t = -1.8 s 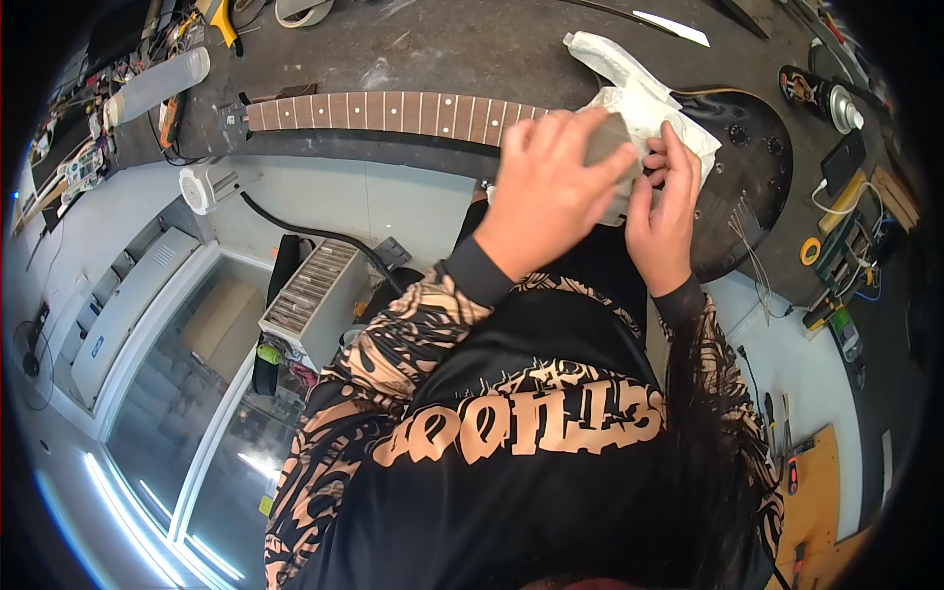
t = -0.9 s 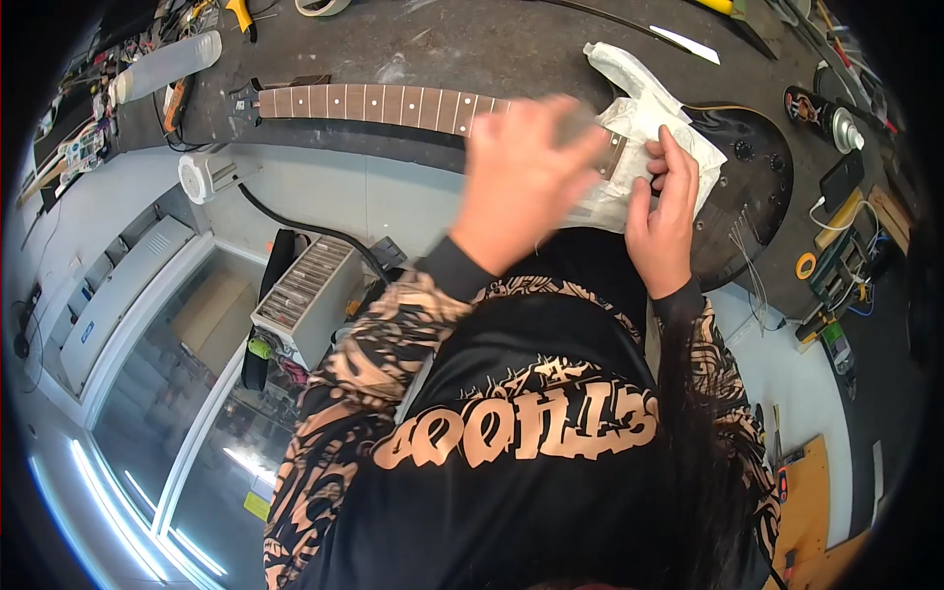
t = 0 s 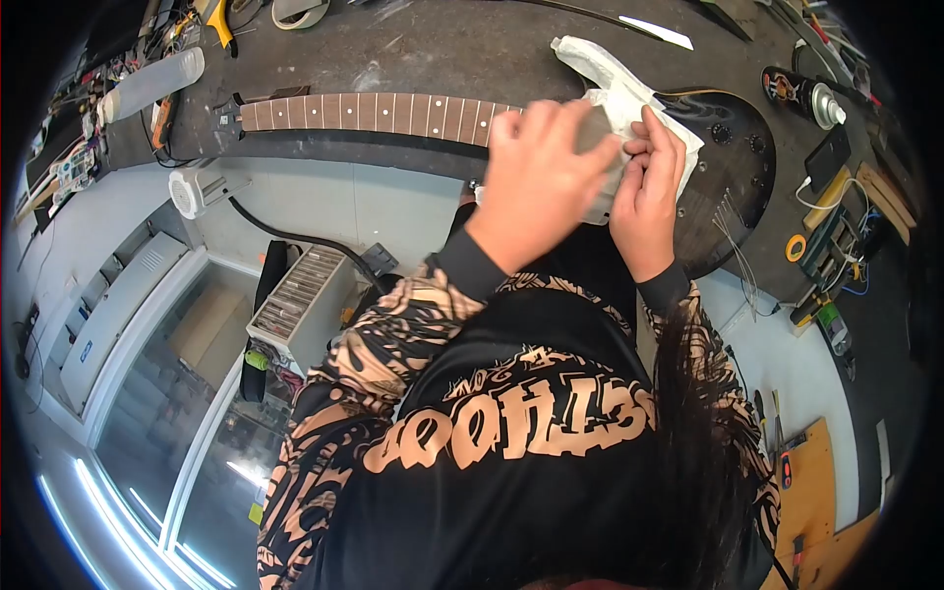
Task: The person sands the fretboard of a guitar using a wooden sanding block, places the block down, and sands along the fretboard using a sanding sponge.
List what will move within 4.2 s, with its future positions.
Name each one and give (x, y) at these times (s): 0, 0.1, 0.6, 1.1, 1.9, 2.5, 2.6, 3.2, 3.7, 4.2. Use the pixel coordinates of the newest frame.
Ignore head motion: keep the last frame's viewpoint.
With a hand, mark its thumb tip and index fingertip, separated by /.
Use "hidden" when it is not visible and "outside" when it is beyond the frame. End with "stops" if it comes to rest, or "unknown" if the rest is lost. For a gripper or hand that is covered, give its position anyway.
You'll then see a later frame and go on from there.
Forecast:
grey sanding sponge: (593, 131) (484, 97) (508, 95) (496, 100) (291, 99) (358, 93) (335, 95) (218, 118) (281, 106) (235, 110)
left hand: (582, 169)/(604, 136) (497, 135)/(508, 97) (526, 140)/(534, 99) (517, 145)/(525, 105) (329, 119)/(324, 92) (378, 132)/(375, 104) (357, 131)/(352, 101) (239, 124)/(229, 106) (300, 132)/(290, 108) (253, 124)/(242, 104)
right hand: (638, 164)/(643, 108) (641, 164)/(645, 108) (643, 165)/(648, 112) (613, 166)/(619, 112) (554, 165)/(541, 115) (450, 143)/(429, 87) (440, 145)/(416, 88) (400, 136)/(371, 83) stops

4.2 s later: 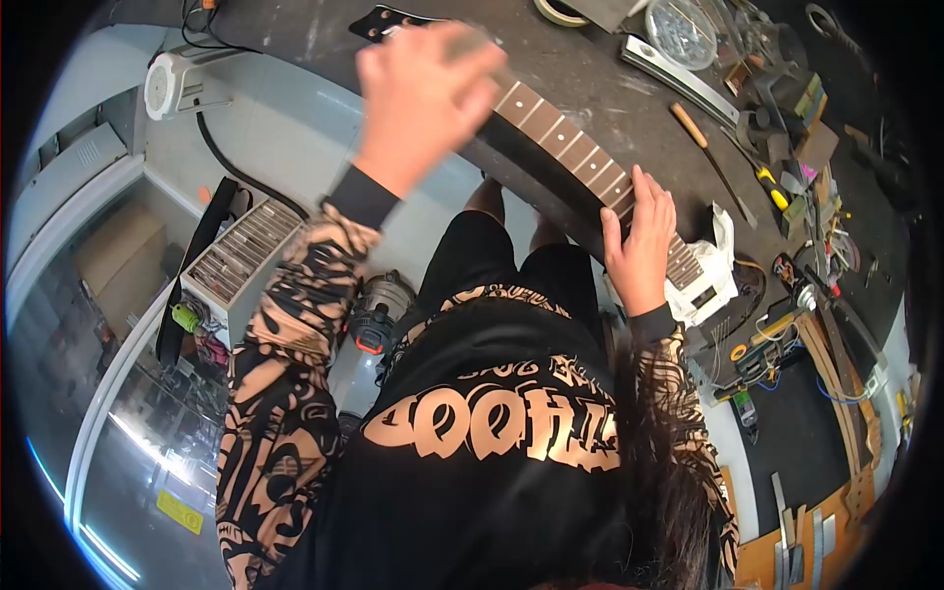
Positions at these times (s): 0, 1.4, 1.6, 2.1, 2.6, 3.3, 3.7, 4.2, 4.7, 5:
grey sanding sponge: (472, 52) (685, 233) (706, 276) (675, 231) (661, 215) (625, 163) (547, 99) (538, 89) (538, 93) (452, 42)
left hand: (482, 87)/(494, 57) (677, 253)/(696, 236) (691, 295)/(712, 284) (666, 252)/(685, 235) (651, 240)/(673, 225) (626, 198)/(648, 174) (552, 125)/(567, 95) (544, 120)/(556, 89) (548, 133)/(560, 98) (471, 71)/(479, 37)
right hand: (608, 211)/(636, 166) (699, 307)/(703, 292) (698, 308)/(705, 290) (700, 311)/(707, 291) (697, 306)/(705, 282) (700, 300)/(707, 279) (702, 294)/(706, 280) (672, 266)/(685, 245) (640, 245)/(664, 209) (628, 230)/(650, 191)

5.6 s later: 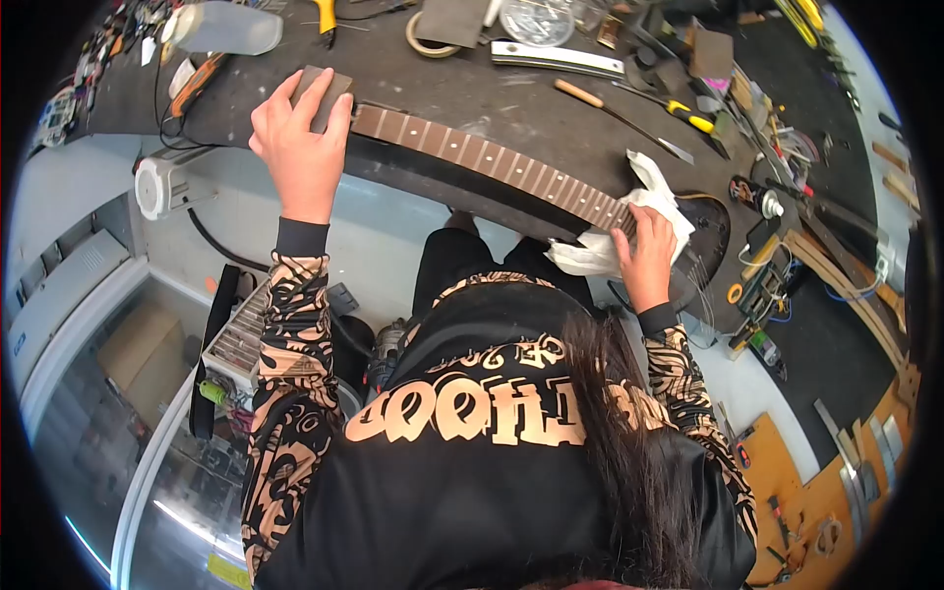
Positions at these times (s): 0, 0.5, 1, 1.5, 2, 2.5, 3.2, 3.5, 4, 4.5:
grey sanding sponge: (323, 97) (641, 208) (654, 217) (650, 219) (613, 203) (579, 188) (563, 173) (480, 141) (395, 114) (355, 104)
left hand: (351, 101)/(337, 75) (638, 241)/(653, 219) (651, 239)/(663, 217) (647, 241)/(659, 223) (611, 227)/(624, 205) (581, 215)/(591, 190) (567, 197)/(575, 171) (490, 160)/(494, 134) (406, 131)/(407, 105) (385, 122)/(383, 95)
right hand: (617, 233)/(633, 204) (654, 254)/(659, 230) (656, 260)/(658, 243) (658, 261)/(661, 244) (658, 258)/(660, 242) (656, 251)/(655, 239) (652, 247)/(651, 234) (646, 243)/(644, 229) (624, 235)/(622, 217) (606, 229)/(607, 208)

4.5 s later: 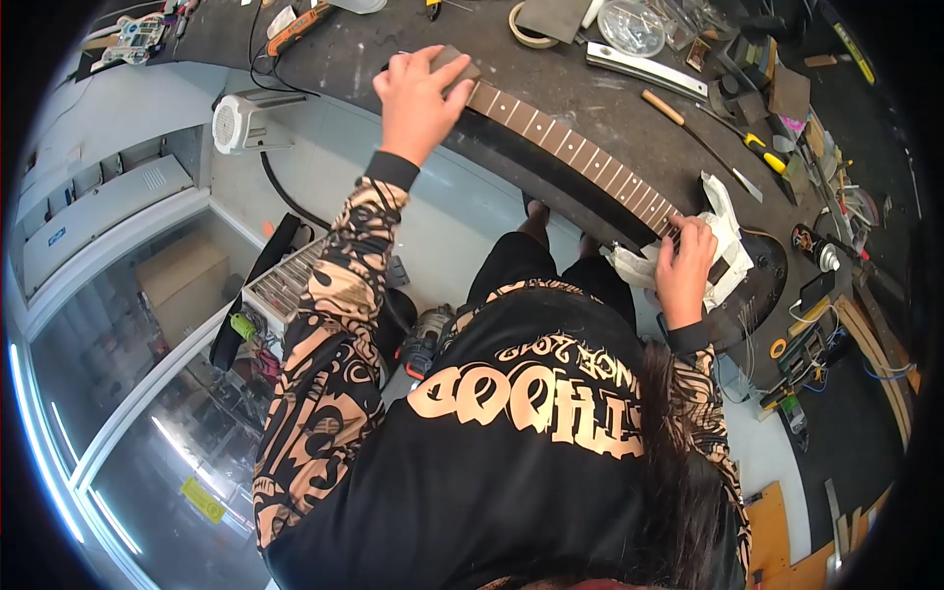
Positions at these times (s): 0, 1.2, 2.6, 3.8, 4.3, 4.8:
grey sanding sponge: (453, 69) (481, 175) (476, 76) (562, 122) (553, 117) (523, 107)
left hand: (478, 92)/(480, 66) (482, 153)/(477, 135) (410, 34)/(407, 20) (410, 32)/(411, 20) stops
right hand: (670, 242)/(674, 221) (467, 205)/(494, 150) (461, 97)/(480, 56) (539, 131)/(567, 97) (538, 128)/(566, 94) (512, 123)/(528, 82)

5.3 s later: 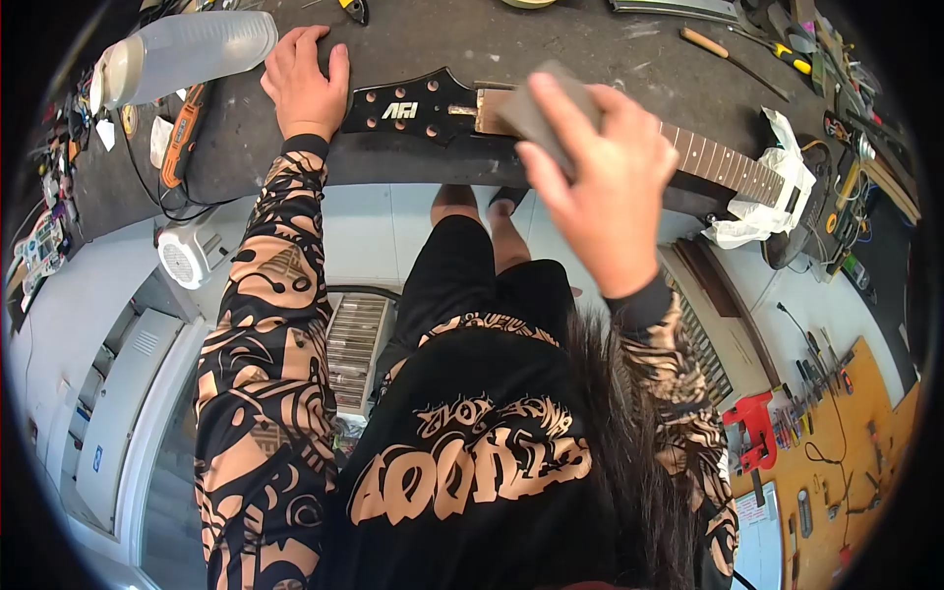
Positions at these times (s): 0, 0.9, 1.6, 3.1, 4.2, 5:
grey sanding sponge: (549, 115) (593, 103) (612, 100) (616, 134) (707, 157) (689, 157)
right hand: (531, 151)/(540, 82) (574, 130)/(593, 69) (590, 124)/(599, 66) (592, 165)/(612, 104) (686, 170)/(712, 128) (674, 175)/(696, 131)

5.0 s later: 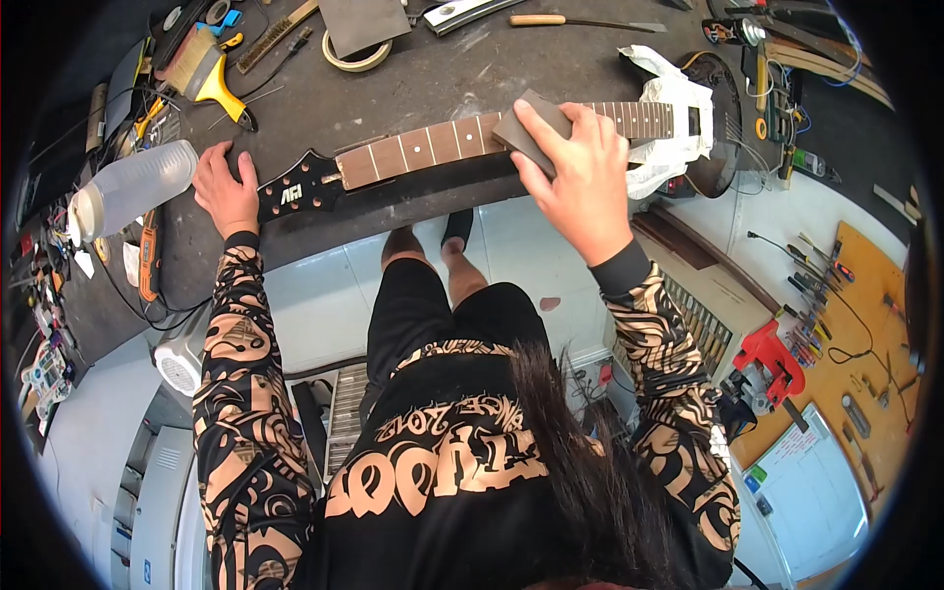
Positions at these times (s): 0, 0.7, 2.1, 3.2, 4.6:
grey sanding sponge: (533, 130) (641, 109) (387, 145) (569, 105) (673, 122)
left hand: (244, 153)/(228, 141) (245, 155)/(228, 143) (247, 157)/(231, 143) (247, 157)/(230, 144) (247, 183)/(225, 185)
right hand: (529, 152)/(526, 103) (631, 120)/(640, 88) (392, 179)/(373, 122) (551, 128)/(561, 80) (661, 144)/(670, 103)

